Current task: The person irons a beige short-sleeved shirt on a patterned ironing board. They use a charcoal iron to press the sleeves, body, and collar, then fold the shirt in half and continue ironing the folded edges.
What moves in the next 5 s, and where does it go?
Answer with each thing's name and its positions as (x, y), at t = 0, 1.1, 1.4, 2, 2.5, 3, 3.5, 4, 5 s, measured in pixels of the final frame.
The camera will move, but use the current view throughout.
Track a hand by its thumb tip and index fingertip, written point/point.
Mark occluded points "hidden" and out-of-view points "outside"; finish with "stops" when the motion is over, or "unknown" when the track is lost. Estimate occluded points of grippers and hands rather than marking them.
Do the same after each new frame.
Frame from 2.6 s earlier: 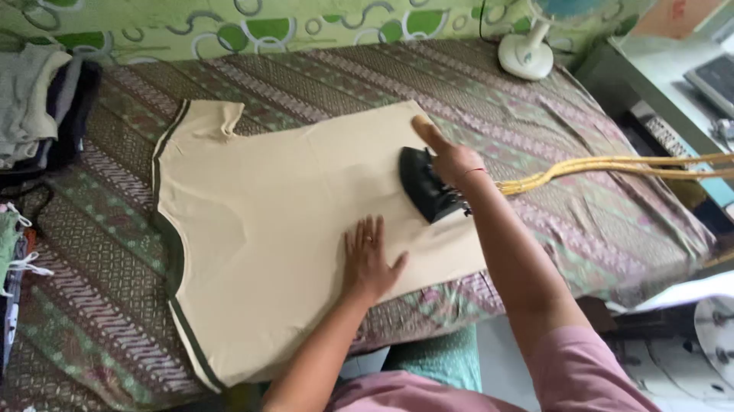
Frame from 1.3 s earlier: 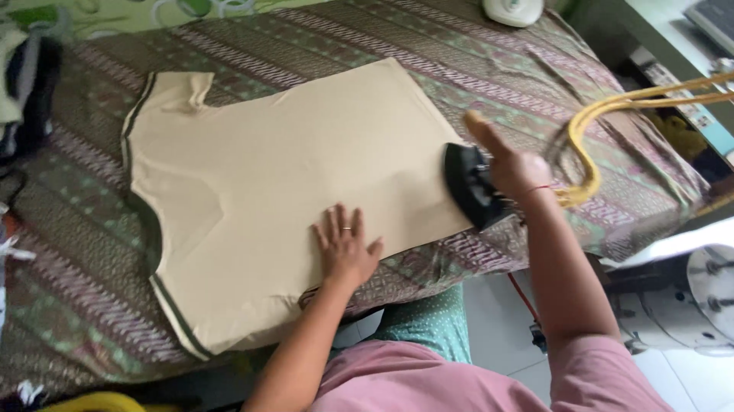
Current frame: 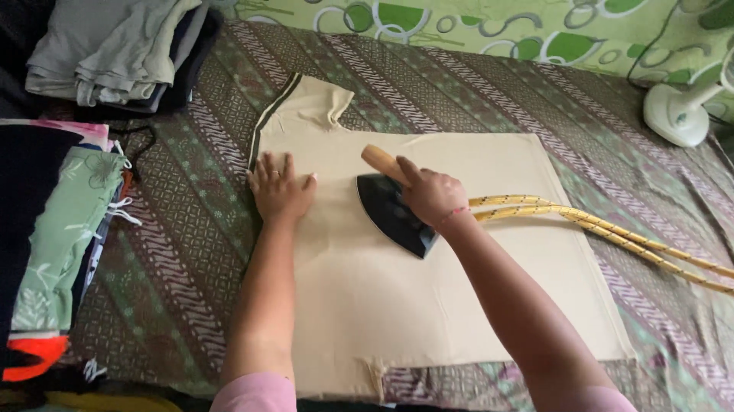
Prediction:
black iron with wooden handle: (399, 207) (369, 215) (341, 193) (302, 157) (323, 193) (308, 170) (307, 216) (329, 265) (281, 190)
beige short-sleeved shirt: (419, 263) (419, 263) (419, 263) (419, 263) (419, 263) (419, 263) (419, 263) (419, 263) (407, 254)
left hand: (313, 178)/(289, 156) (257, 197)/(245, 196) (257, 196)/(250, 197) (264, 193)/(257, 197) (261, 197)/(256, 201) (257, 191)/(254, 200) (245, 191)/(242, 197) (237, 281)/(219, 286) (236, 290)/(229, 284)
right hand: (410, 191)/(402, 163) (375, 194)/(373, 171) (349, 175)/(342, 149) (307, 132)/(300, 109) (333, 164)/(323, 144) (308, 149)/(307, 125) (312, 195)/(297, 166) (335, 244)/(318, 215) (286, 159)/(275, 136)

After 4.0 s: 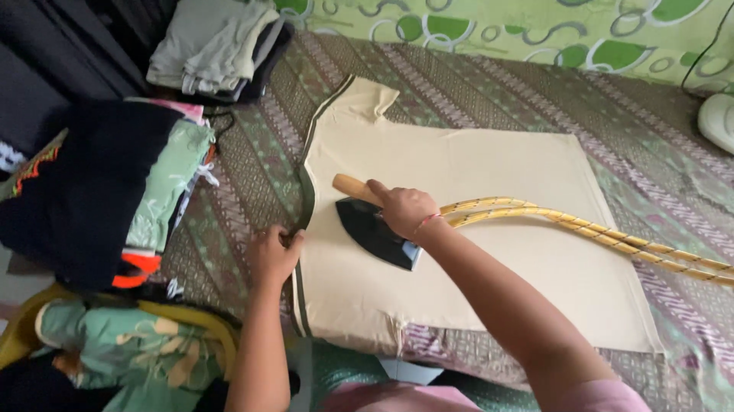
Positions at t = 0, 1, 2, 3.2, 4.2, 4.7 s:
black iron with wooden handle: (378, 227) (343, 162) (356, 260) (402, 179) (447, 157) (528, 212)
beige short-sleeved shirt: (447, 238) (451, 222) (461, 215) stops
left hand: (303, 230)/(287, 235) (302, 236)/(297, 231) (256, 223)/(264, 216) (381, 238)/(360, 209) (384, 246)/(365, 215) (388, 253)/(371, 218)
right hand: (386, 209)/(374, 183) (351, 136)/(343, 117) (349, 248)/(355, 235) (416, 159)/(408, 139) (454, 133)/(456, 124) (545, 198)/(547, 175)

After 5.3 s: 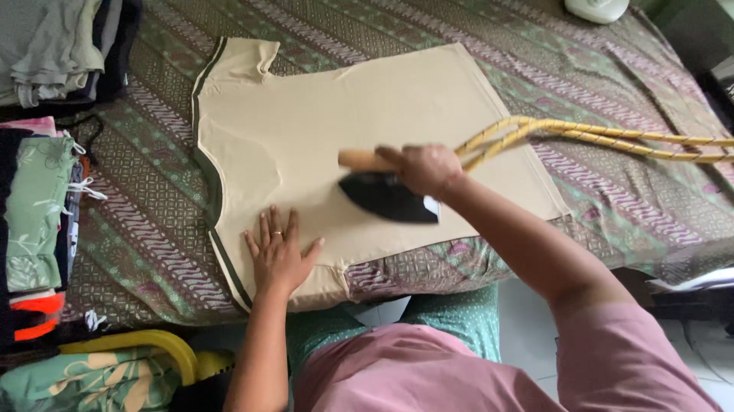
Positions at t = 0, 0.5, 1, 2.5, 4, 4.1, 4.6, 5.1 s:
black iron with wooden handle: (390, 190) (382, 183) (322, 254) (518, 157) (460, 98) (456, 113) (489, 192) (589, 127)
left hand: (320, 242)/(293, 211) (250, 263)/(230, 255) (221, 279)/(206, 273) (383, 211)/(359, 183) (368, 169)/(346, 147) (367, 169)/(343, 146) (352, 191)/(329, 167) (338, 235)/(316, 204)
right hand: (398, 167)/(380, 151) (387, 154)/(372, 136) (322, 234)/(295, 216) (528, 145)/(530, 131) (463, 97)/(470, 78) (461, 102)/(459, 85) (498, 179)/(488, 165) (606, 106)/(610, 90)

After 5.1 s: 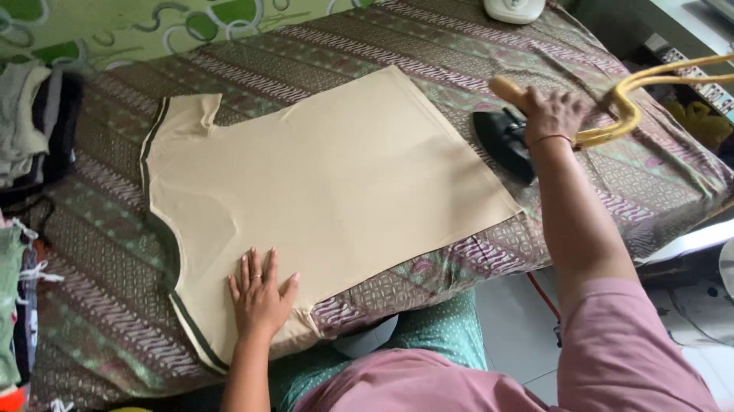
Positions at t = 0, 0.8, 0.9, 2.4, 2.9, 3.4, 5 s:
black iron with wooden handle: (512, 137) (501, 140) (501, 140) (501, 140) (501, 140) (501, 140) (330, 224)
beige short-sleeved shirt: (312, 204) (310, 204) (312, 202) (276, 74) (295, 113) (294, 107) (304, 117)
left hand: (298, 279)/(272, 251) (214, 330)/(194, 338) (222, 329)/(210, 347) (149, 150)/(163, 158) (269, 243)/(218, 229) (289, 256)/(266, 234) (245, 220)/(234, 220)
right hand: (530, 112)/(530, 96) (489, 207)/(510, 205) (492, 211)/(506, 211) outside (337, 217)/(341, 202) (334, 221)/(331, 194) (359, 196)/(337, 176)

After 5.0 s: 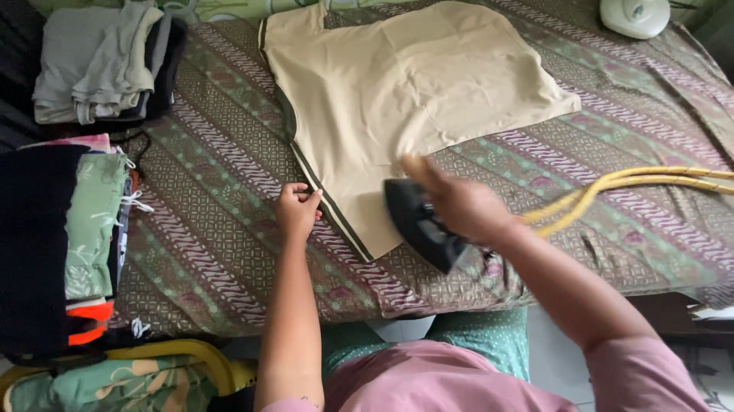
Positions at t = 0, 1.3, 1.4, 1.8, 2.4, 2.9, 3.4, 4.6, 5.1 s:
black iron with wooden handle: (429, 219) (376, 199) (376, 207) (372, 208) (384, 227) (409, 218) (362, 196) (394, 244) (374, 212)
left hand: (319, 193)/(307, 191) (316, 187)/(303, 181) (316, 188)/(302, 180) (311, 188)/(300, 183) (314, 200)/(309, 194) (335, 221)/(319, 203) (325, 218)/(311, 200) (356, 252)/(337, 224) (358, 256)/(341, 227)
right hand: (451, 192)/(430, 166) (365, 176)/(354, 139) (365, 183)/(353, 147) (361, 183)/(342, 152) (370, 197)/(347, 163) (401, 190)/(389, 153) (344, 173)/(325, 140) (377, 211)/(362, 170) (361, 175)/(344, 140)

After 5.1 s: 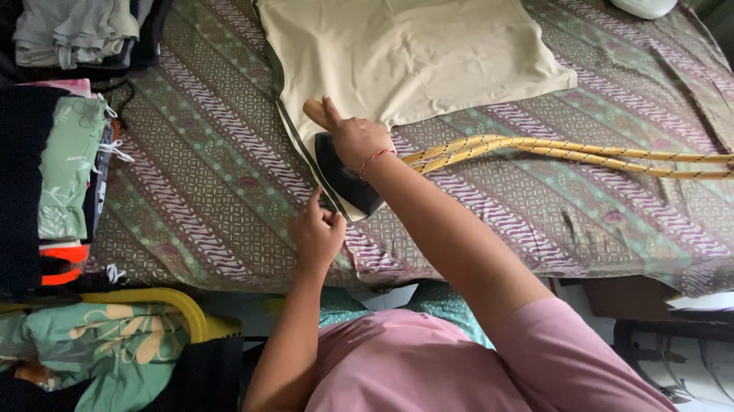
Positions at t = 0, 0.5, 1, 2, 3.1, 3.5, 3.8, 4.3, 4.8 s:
black iron with wooden handle: (349, 167) (374, 211) (343, 166) (394, 177) (358, 184) (342, 156) (357, 184) (396, 222) (389, 180)
left hand: (336, 221)/(320, 190) (334, 220)/(315, 190) (336, 223)/(331, 210) (337, 218)/(340, 208) (338, 223)/(340, 220) (333, 226)/(333, 218) (321, 225)/(316, 208) (330, 226)/(327, 195) (343, 221)/(345, 213)
right hand: (343, 138)/(329, 102) (370, 185)/(356, 148) (341, 133)/(321, 103) (387, 151)/(387, 106) (351, 161)/(330, 120) (333, 134)/(311, 96) (351, 158)/(322, 125) (398, 200)/(366, 168) (385, 155)/(372, 116)

